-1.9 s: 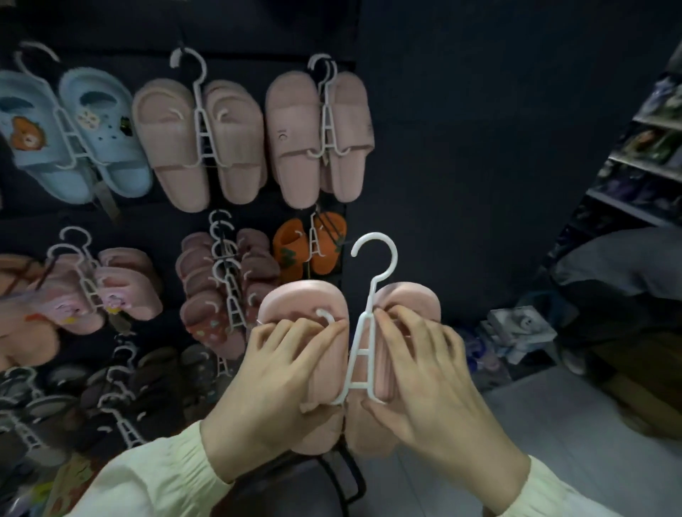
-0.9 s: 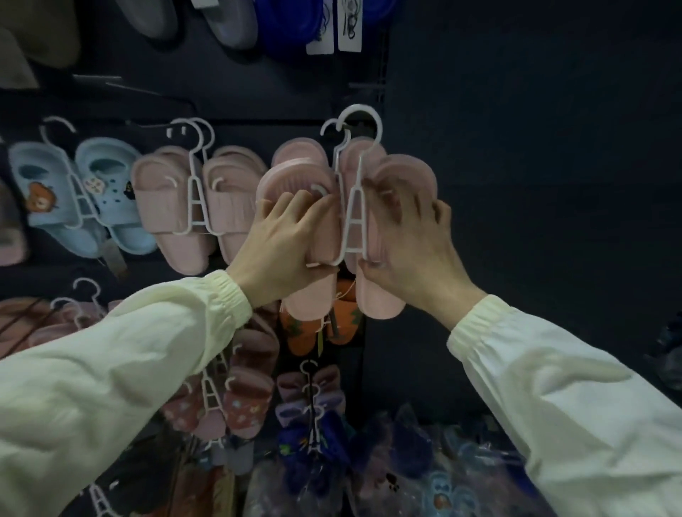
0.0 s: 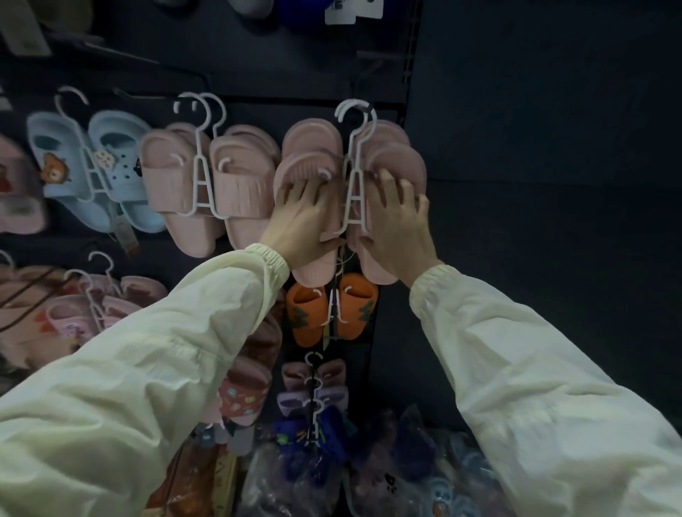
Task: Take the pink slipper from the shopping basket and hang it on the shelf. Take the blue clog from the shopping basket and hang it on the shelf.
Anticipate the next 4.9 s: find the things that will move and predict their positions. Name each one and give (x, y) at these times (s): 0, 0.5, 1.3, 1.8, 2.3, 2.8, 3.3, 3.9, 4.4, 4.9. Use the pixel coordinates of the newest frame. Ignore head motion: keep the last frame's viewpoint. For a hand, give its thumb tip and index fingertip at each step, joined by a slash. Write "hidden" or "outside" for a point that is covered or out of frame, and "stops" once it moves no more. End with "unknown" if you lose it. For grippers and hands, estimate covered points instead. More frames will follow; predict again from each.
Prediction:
pair of pink slippers on a white hanger: (351, 213) (339, 218) (206, 258) hidden hidden hidden hidden hidden hidden hidden
left hand: (340, 242)/(332, 182) (321, 274)/(313, 200) (15, 474)/outside outside outside outside outside outside outside outside
right hand: (365, 240)/(374, 180) (342, 279)/(352, 210) (55, 484)/(62, 396) outside outside outside outside outside outside outside

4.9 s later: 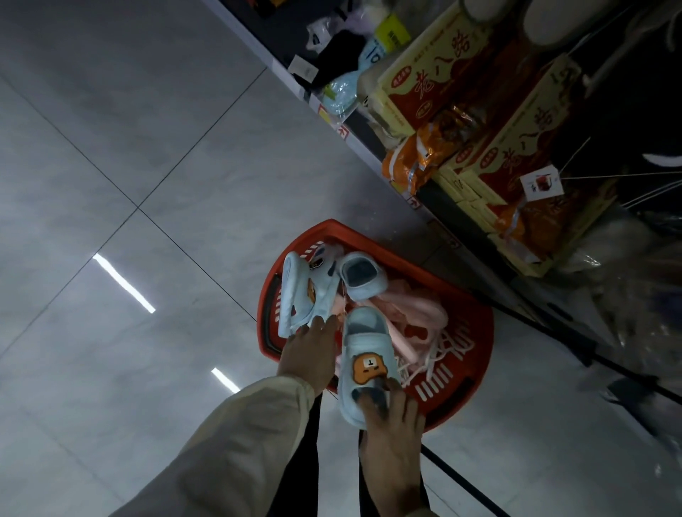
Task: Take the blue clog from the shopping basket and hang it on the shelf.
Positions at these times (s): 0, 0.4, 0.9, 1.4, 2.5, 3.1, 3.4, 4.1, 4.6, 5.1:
light blue clog with bear charm: (368, 366) (403, 409) (388, 370) (355, 334) (345, 383) (344, 405) (341, 399) (341, 386) (344, 394) (347, 442)
light blue clog with black cat and round white charms: (362, 275) (374, 283) (378, 286) (377, 283) (396, 318) (377, 350) (376, 356) (376, 347) (380, 355) (403, 394)
white plastic shoe hanger: hidden hidden hidden hidden hidden hidden hidden (451, 346) (462, 361) (502, 404)
left hand: (332, 342)/(335, 314) (366, 327)/(369, 280) (386, 323)/(380, 297) (338, 341)/(321, 317) (332, 396)/(331, 378) (354, 383)/(335, 323) (356, 400)/(355, 330) (355, 371)/(346, 332) (361, 379)/(348, 338) (366, 428)/(351, 368)
right hand: (362, 449)/(355, 401) (394, 457)/(393, 436) (386, 442)/(381, 400) (363, 369)/(355, 340) (383, 326)/(377, 321) (379, 365)/(384, 359) (374, 375)/(382, 369) (455, 341)/(453, 335) (484, 383)/(469, 381) (522, 444)/(515, 429)

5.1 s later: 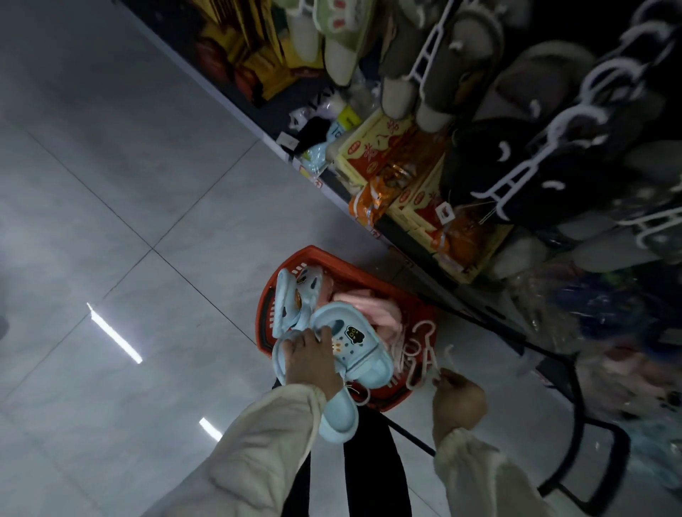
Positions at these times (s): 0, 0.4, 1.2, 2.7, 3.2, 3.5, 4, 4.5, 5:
white plastic shoe hanger: (426, 357) (469, 348) hidden hidden hidden hidden hidden hidden hidden
left hand: (333, 372)/(322, 334) (336, 370)/(320, 317) unknown
right hand: (439, 381)/(435, 373) (493, 381)/(485, 375) unknown

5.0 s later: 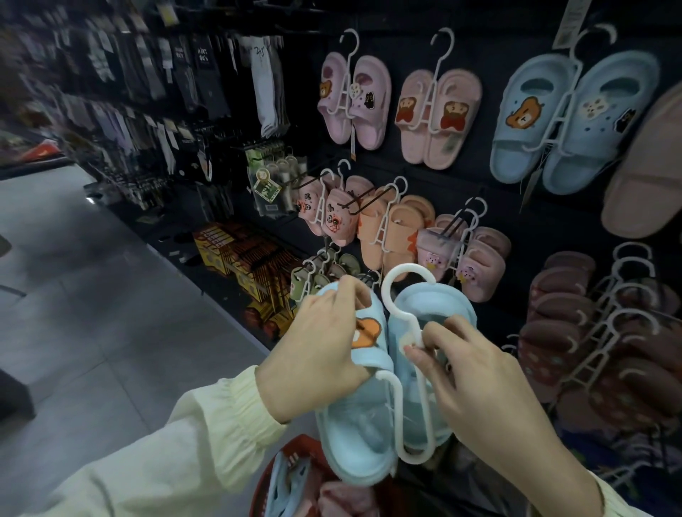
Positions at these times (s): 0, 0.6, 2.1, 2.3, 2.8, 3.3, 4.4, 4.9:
light blue clog with bear charm: (354, 382) (351, 360) (356, 333) (362, 314) (355, 281) (359, 262) (494, 143) (501, 143)
light blue clog with black cat and round white charms: (428, 360) (428, 362) (461, 275) (472, 268) (466, 274) (438, 296) (597, 179) (591, 161)
white plastic shoe hanger: (410, 362) (400, 361) (407, 329) (412, 316) (403, 288) (405, 273) (555, 148) (552, 137)
left hand: (378, 360)/(370, 310) (357, 363)/(376, 302) (366, 384)/(387, 307) (361, 365)/(389, 292) (335, 323)/(368, 262) (343, 287)/(362, 244) (491, 176)/(534, 108) (504, 172)/(541, 110)
right hand: (406, 351)/(429, 371) (385, 342)/(407, 358) (442, 242)/(444, 251) (458, 239)/(459, 240) (440, 228)/(440, 226) (365, 313)/(397, 247) (556, 207)/(595, 122) (567, 176)/(579, 126)

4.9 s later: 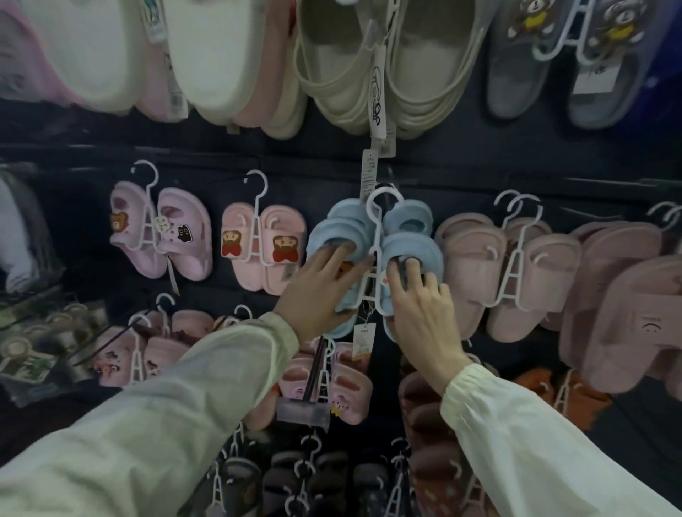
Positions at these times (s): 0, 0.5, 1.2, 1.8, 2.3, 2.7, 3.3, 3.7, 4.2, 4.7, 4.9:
light blue clog with black cat and round white charms: (410, 279) (405, 263) (417, 266) (418, 272) (418, 272) hidden hidden hidden hidden hidden hidden
left hand: (350, 314)/(366, 257) (353, 294)/(365, 246) (353, 309)/(365, 259) (319, 371)/(331, 319) outside/(273, 465) outside outside outside outside outside outside
right hand: (404, 312)/(400, 268) (397, 297)/(398, 255) (393, 290)/(411, 254) (362, 344)/(379, 301) outside/(298, 480) outside outside outside outside outside outside

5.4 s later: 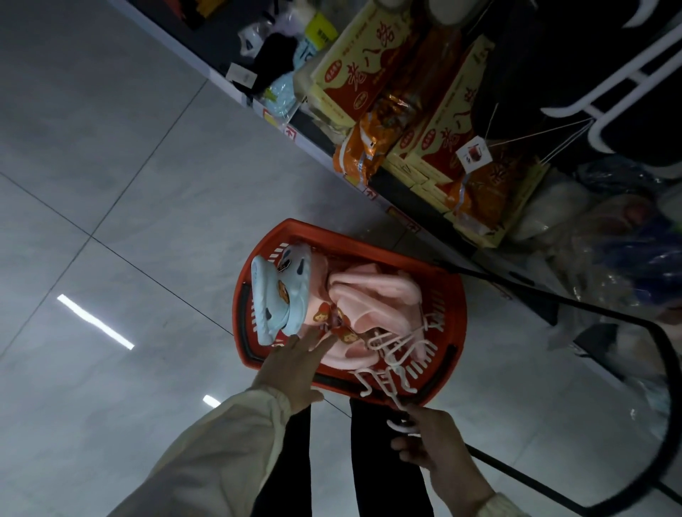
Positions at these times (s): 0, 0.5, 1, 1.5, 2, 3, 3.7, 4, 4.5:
white plastic shoe hanger: (388, 390) (366, 389) (357, 375) (367, 373) (335, 361) (214, 351) (208, 340) (208, 332) (162, 364)
light blue clog with bear charm: (267, 300) (267, 300) (267, 300) (267, 300) (267, 300) (267, 300) (253, 298) (254, 299) (245, 322)
light blue clog with black cat and round white charms: (296, 286) (296, 286) (296, 286) (296, 286) (296, 286) (296, 286) (301, 291) (305, 292) (318, 323)
left hand: (324, 391)/(336, 329) (321, 393)/(330, 336) (318, 406)/(326, 345) (331, 390)/(342, 369) (323, 396)/(323, 379) (270, 344)/(278, 305) (267, 329)/(271, 301) (274, 327)/(269, 293) (276, 359)/(273, 268)
right hand: (399, 400)/(394, 415) (402, 395)/(397, 403) (394, 374)/(388, 374) (401, 368)/(395, 371) (374, 342)/(370, 344) (301, 294)/(301, 277) (298, 307)/(311, 274) (325, 317)/(318, 277) (351, 370)/(340, 309)

